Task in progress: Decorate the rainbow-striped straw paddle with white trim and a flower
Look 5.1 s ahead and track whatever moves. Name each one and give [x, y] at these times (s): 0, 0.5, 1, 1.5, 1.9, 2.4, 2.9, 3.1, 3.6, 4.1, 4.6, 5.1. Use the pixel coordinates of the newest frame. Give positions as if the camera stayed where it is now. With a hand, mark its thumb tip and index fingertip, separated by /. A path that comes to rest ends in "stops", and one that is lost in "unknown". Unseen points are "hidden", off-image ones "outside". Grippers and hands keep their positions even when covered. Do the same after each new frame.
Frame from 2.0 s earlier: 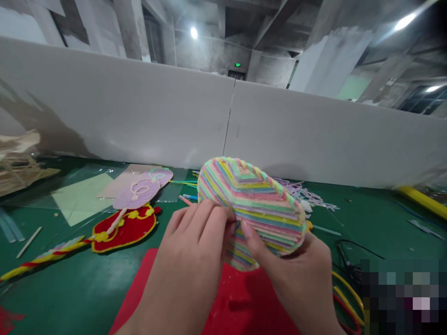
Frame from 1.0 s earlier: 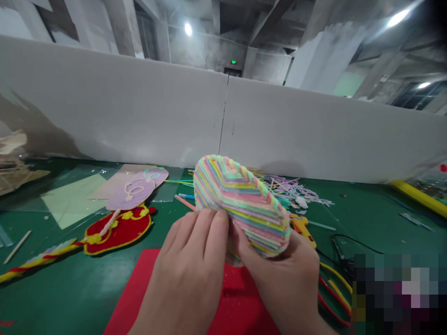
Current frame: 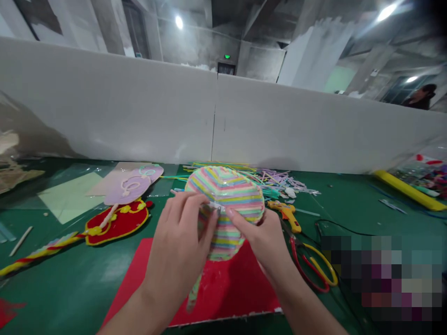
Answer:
rainbow-striped paddle: [223, 208] [224, 239] [229, 248] [228, 249] [229, 249] [229, 252] [226, 248] [226, 245] [225, 246] stops
orange hot glue gun: [286, 212] [286, 212] [286, 212] [286, 212] [286, 212] [286, 212] [286, 212] [287, 211] [300, 199] [234, 159] [236, 180] [234, 179]
short white trim strip: [217, 207] [223, 234] [229, 242] [230, 246] [229, 245] [230, 249] [225, 242] [224, 241] [223, 241] [224, 241] stops
left hand: [211, 212]/[209, 204] [220, 235]/[218, 230] [229, 245]/[226, 238] [229, 248]/[228, 240] [225, 244]/[224, 237] [227, 250]/[224, 238] [219, 240]/[220, 237] [219, 239]/[219, 238] [219, 238]/[220, 237] [219, 238]/[221, 241] [222, 238]/[221, 240] [222, 239]/[219, 233]
right hand: [228, 211]/[226, 207] [234, 236]/[229, 225] [239, 244]/[233, 230] [238, 249]/[233, 232] [238, 250]/[234, 232] [237, 253]/[233, 233] [269, 225]/[257, 229] [290, 220]/[292, 218] [307, 214]/[310, 215] [240, 171]/[242, 170] [246, 186]/[245, 188] [237, 245]/[235, 247]

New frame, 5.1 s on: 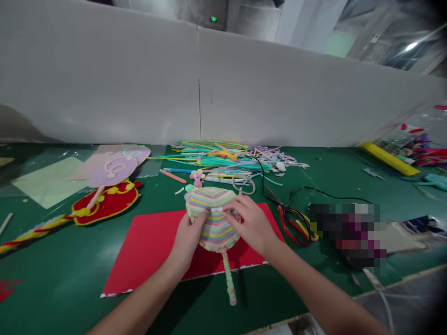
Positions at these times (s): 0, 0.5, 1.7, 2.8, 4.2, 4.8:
rainbow-striped paddle: [214, 218] [222, 214] [224, 215] stops
left hand: [211, 209]/[208, 205] [221, 209]/[216, 209] [221, 218]/[223, 212] [220, 220]/[223, 217] stops

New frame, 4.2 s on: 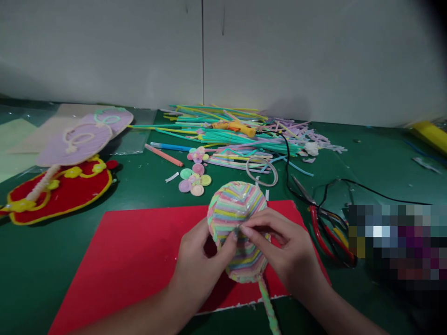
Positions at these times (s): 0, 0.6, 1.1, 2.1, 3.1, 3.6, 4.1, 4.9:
rainbow-striped paddle: [239, 230] [239, 230] [239, 230] [240, 230] [239, 214] [244, 224] [245, 230] [246, 230]
short white trim strip: hidden hidden hidden hidden [239, 211] [240, 215] [241, 220] [242, 220]
left hand: [233, 233]/[236, 229] [232, 232]/[234, 229] [232, 231]/[233, 231] [232, 230]/[236, 227] [228, 216]/[226, 207] [227, 205]/[220, 187] stops
right hand: [246, 231]/[243, 232] [247, 230]/[243, 233] [246, 230]/[241, 230] [245, 227]/[242, 230] [274, 200]/[280, 179] [256, 219]/[248, 206] [257, 226]/[250, 211] [258, 225]/[254, 207]

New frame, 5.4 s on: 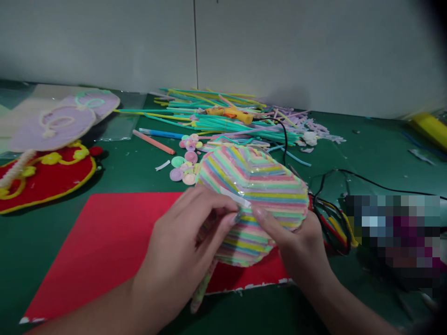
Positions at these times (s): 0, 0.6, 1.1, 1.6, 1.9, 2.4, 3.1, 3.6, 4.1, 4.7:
left hand: [225, 211]/[230, 209] [232, 210]/[236, 210] [234, 209]/[238, 211] [235, 213]/[239, 215] [233, 211]/[237, 212] [226, 215]/[233, 216] [224, 219]/[236, 219] [231, 214]/[234, 216] [227, 212]/[233, 215] [228, 226]/[240, 211]
right hand: [251, 209]/[252, 197] [245, 215]/[244, 205] [246, 216]/[244, 207] [245, 217]/[244, 208] [246, 214]/[244, 205] [244, 221]/[242, 215] [244, 219]/[242, 211] [244, 218]/[242, 208] [244, 216]/[242, 206] [245, 217]/[242, 204]

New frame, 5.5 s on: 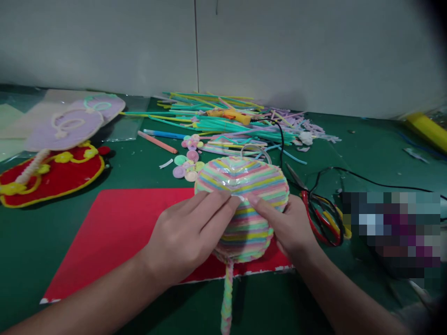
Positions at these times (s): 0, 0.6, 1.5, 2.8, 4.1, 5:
rainbow-striped paddle: [240, 207] [242, 202] [235, 204] [233, 203] [222, 208] [220, 208]
left hand: [223, 214]/[239, 202] [222, 213]/[234, 201] [225, 205]/[227, 211] [223, 207]/[221, 202] [216, 203]/[217, 204] [215, 202]/[216, 206]
right hand: [248, 199]/[243, 194] [245, 203]/[241, 194] [240, 204]/[234, 209] [240, 206]/[232, 205] [249, 189]/[247, 184] [229, 200]/[224, 202]

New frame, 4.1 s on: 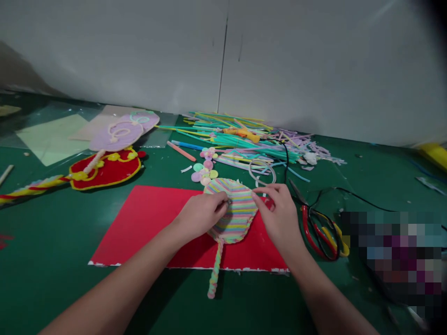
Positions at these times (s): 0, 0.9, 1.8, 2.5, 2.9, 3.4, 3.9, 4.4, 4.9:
right hand: [254, 196]/[253, 191] [236, 203]/[232, 205] stops

